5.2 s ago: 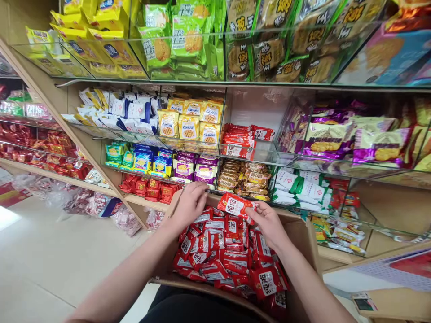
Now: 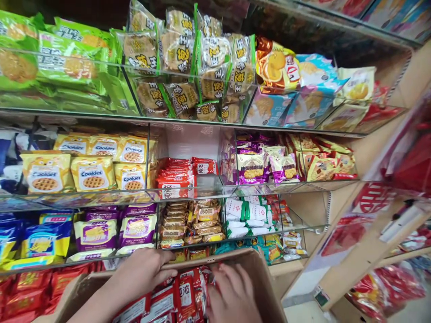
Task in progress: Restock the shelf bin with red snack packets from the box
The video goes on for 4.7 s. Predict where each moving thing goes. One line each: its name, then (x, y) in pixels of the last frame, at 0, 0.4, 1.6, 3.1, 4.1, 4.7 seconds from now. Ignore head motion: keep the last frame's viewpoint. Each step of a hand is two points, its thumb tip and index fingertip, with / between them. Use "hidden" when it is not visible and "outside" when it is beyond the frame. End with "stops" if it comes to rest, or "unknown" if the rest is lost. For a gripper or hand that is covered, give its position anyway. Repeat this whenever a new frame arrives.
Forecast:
red snack packet: hidden hidden (178, 298) (196, 249) (199, 238) (190, 235)
left hand: (175, 268)/(170, 268) (175, 278)/(181, 265) (177, 303)/(183, 284) (182, 236)/(182, 219) (188, 243)/(185, 218) (187, 241)/(184, 226)
right hand: (211, 306)/(208, 292) outside/(171, 281) (186, 272)/(184, 279) (212, 235)/(210, 249) (215, 233)/(211, 243) (201, 246)/(205, 226)

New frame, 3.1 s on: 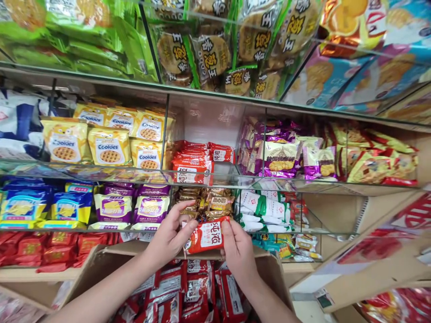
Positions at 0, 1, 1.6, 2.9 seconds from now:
red snack packet: (207, 236) (211, 226) (201, 221) (213, 149)
left hand: (193, 221)/(194, 204) (200, 229)/(197, 203) (198, 227)/(196, 211) (198, 242)/(206, 240)
right hand: (224, 224)/(221, 238) (228, 222)/(223, 232) (212, 234)/(217, 214) (227, 145)/(225, 141)

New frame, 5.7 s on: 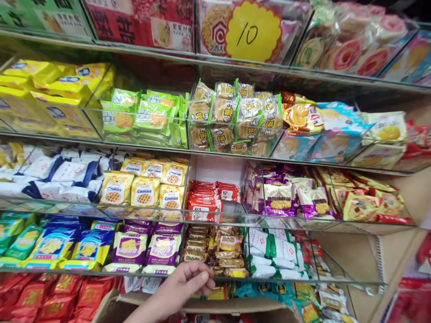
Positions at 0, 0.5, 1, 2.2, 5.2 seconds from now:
red snack packet: hidden (204, 290) (203, 287) (206, 269) (232, 201)
left hand: (209, 274)/(212, 279) (202, 273)/(206, 268) (202, 270)/(204, 264) (205, 271)/(209, 266) (208, 281)/(209, 280)

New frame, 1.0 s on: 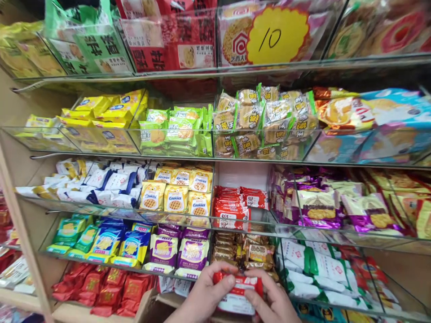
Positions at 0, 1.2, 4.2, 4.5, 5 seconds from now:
red snack packet: (237, 294) (237, 276) (261, 205) stops
left hand: (236, 277)/(237, 270) (239, 278)/(242, 273) (243, 289)/(243, 288) (244, 291)/(243, 289) (255, 319)/(261, 322)
right hand: (248, 283)/(244, 274) (257, 299)/(253, 274) outside outside outside

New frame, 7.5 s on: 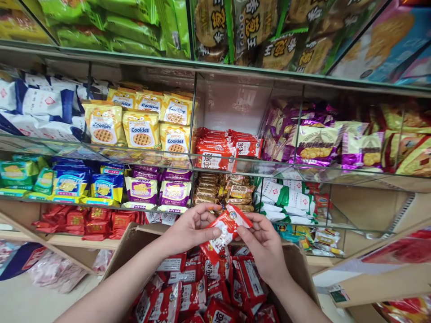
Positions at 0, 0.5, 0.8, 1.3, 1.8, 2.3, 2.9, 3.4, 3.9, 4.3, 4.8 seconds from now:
red snack packet: (224, 232) (227, 233) (225, 236) (226, 239) (228, 228) (226, 224) (240, 215) (245, 143) (241, 146) (248, 149) (248, 149)
left hand: (222, 233)/(222, 210) (223, 236)/(220, 199) (225, 228)/(223, 216) (223, 234)/(221, 207) (225, 230)/(220, 204) (217, 220)/(212, 198) (206, 206)/(211, 198) (215, 218)/(217, 210) (219, 225)/(219, 220) stops
right hand: (242, 228)/(243, 219) (235, 233)/(245, 209) (233, 238)/(239, 212) (231, 240)/(241, 209) (239, 231)/(244, 213) (244, 228)/(246, 225) (245, 223)/(249, 201) (256, 151)/(253, 139) (250, 156)/(248, 144) outside/(216, 310) outside/(198, 313)

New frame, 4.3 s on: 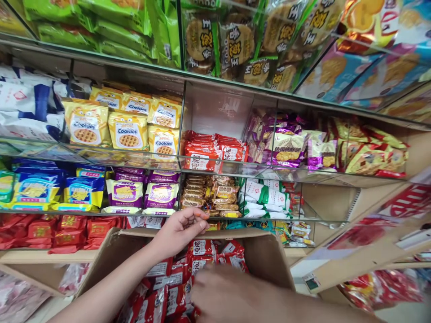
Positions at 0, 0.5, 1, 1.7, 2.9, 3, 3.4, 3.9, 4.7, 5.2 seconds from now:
red snack packet: hidden hidden (195, 264) (213, 243) (217, 231) (216, 232) (223, 226) (210, 228) (224, 247) (231, 152)
left hand: (208, 223)/(208, 219) (209, 222)/(209, 220) (198, 223)/(210, 222) (213, 233)/(218, 214) (206, 213)/(207, 214) (207, 214)/(210, 212) (202, 211)/(206, 204) (205, 225)/(197, 194) (209, 233)/(212, 209) (197, 216)/(197, 210)
right hand: (195, 319)/(204, 304) outside/(186, 315) (212, 271)/(212, 259) (233, 226)/(234, 240) (231, 228)/(234, 221) (231, 229)/(232, 223) (228, 243)/(233, 228) (228, 248)/(225, 230) (227, 248)/(225, 231) (241, 151)/(240, 145)

